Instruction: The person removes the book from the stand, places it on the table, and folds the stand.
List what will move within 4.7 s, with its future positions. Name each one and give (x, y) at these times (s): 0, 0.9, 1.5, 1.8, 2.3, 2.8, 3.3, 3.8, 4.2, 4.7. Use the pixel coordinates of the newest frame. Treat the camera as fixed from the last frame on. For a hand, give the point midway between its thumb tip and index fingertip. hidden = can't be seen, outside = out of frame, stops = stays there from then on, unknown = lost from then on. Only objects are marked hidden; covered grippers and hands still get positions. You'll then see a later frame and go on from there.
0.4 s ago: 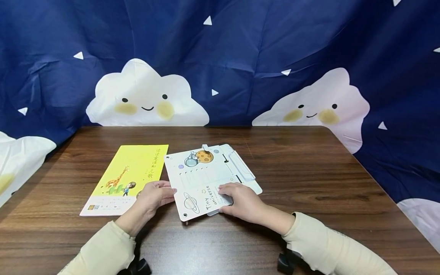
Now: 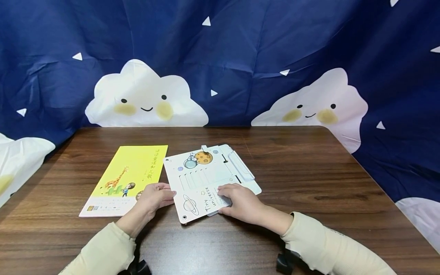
left hand: (181, 191) (181, 193) (181, 194) (181, 194) (182, 190) (182, 183) (182, 179) stops
right hand: (224, 203) (235, 183) (252, 178) (253, 181) (255, 184) (255, 186) (255, 191) (255, 193) (253, 194) (249, 194)

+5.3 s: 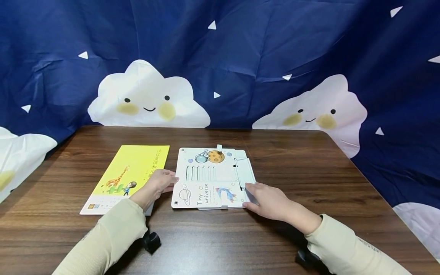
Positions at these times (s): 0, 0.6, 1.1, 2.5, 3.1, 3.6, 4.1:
right hand: (249, 195) (229, 197) (227, 199) (222, 150) (219, 153) stops

